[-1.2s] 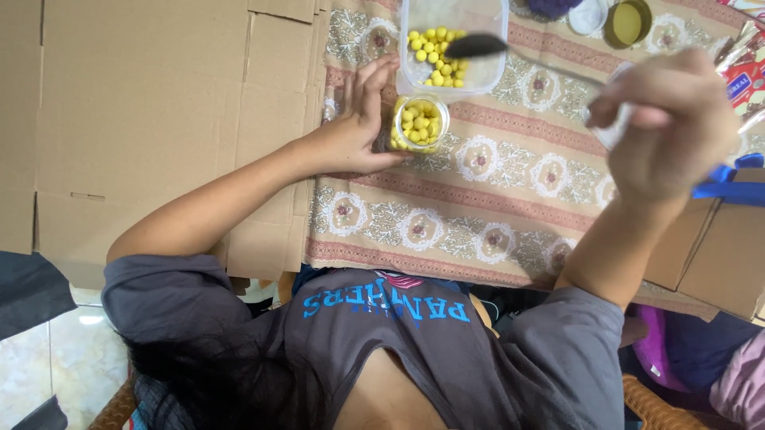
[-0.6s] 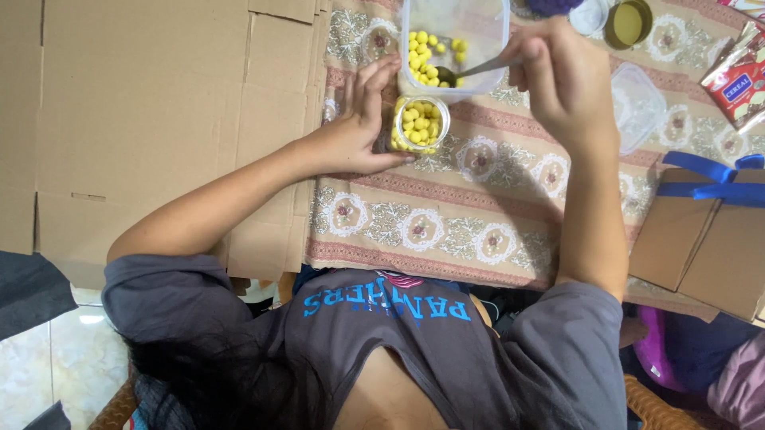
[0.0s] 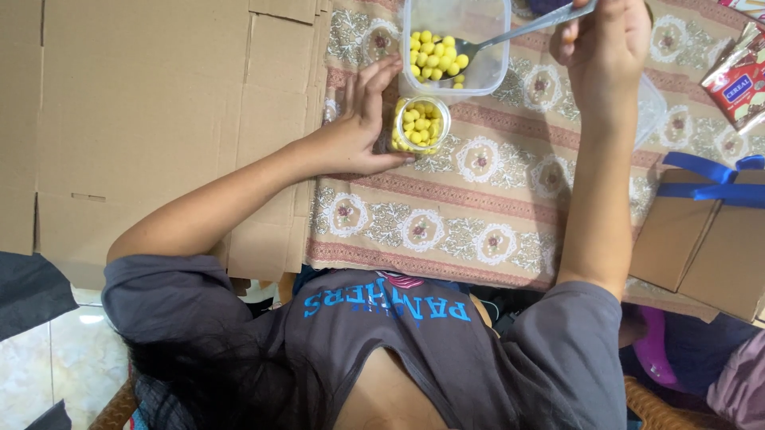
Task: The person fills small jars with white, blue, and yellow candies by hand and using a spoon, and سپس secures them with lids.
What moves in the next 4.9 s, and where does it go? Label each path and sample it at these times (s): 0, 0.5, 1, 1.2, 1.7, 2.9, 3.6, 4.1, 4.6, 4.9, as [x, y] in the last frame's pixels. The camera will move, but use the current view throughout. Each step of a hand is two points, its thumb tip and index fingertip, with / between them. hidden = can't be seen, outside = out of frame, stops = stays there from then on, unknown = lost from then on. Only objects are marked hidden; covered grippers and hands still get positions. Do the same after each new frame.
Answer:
metal spoon: [508, 35] [541, 42] [544, 95] [543, 106] [486, 27] [527, 33] [529, 101] [563, 46] [477, 35] [485, 61]
spoonful of yellow candies: [440, 60] [468, 63] [452, 122] hidden hidden hidden hidden hidden hidden hidden
spoonful of yellow candies: hidden hidden hidden hidden hidden [460, 51] [442, 131] hidden hidden hidden
left hand: [414, 168]/[394, 65] [413, 169]/[398, 88] [411, 168]/[397, 90] [410, 166]/[397, 92] [411, 166]/[397, 91] [411, 166]/[399, 93] [411, 168]/[394, 87] [411, 168]/[396, 89] [413, 165]/[396, 84] [413, 164]/[399, 91]
right hand: outside/[575, 10] outside/[640, 5] [652, 62]/[611, 62] [636, 103]/[602, 86] [531, 30]/[513, 28] outside/[612, 13] [644, 50]/[599, 64] [724, 40]/[672, 31] [540, 30]/[512, 31] [558, 22]/[528, 40]

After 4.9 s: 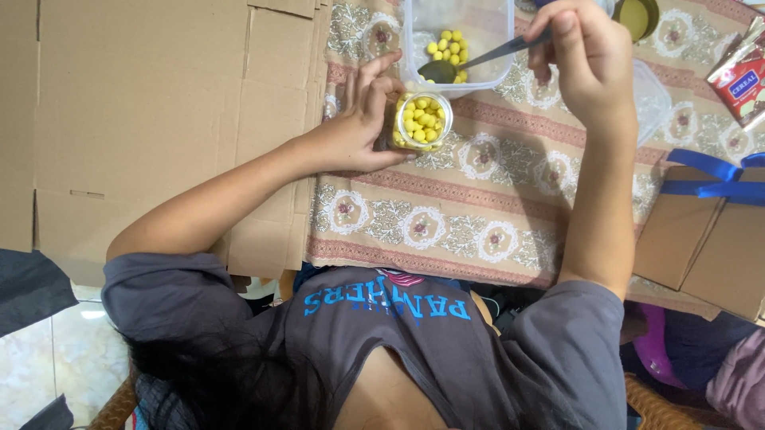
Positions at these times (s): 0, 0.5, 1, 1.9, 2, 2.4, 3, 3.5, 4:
metal spoon: [488, 56] [517, 34] [552, 60] [488, 57] [493, 64] [491, 54] [491, 32] [513, 44] [537, 28]
spoonful of yellow candies: hidden [443, 65] [458, 88] hidden hidden hidden hidden hidden hidden
spoonful of yellow candies: hidden hidden hidden hidden hidden hidden hidden [441, 69] [463, 46]
right hand: [562, 16]/[532, 35] outside/[588, 6] [699, 6]/[642, 24] [507, 66]/[509, 63] [517, 71]/[522, 71] [559, 10]/[533, 30] [560, 10]/[529, 19] outside/[582, 15] outside

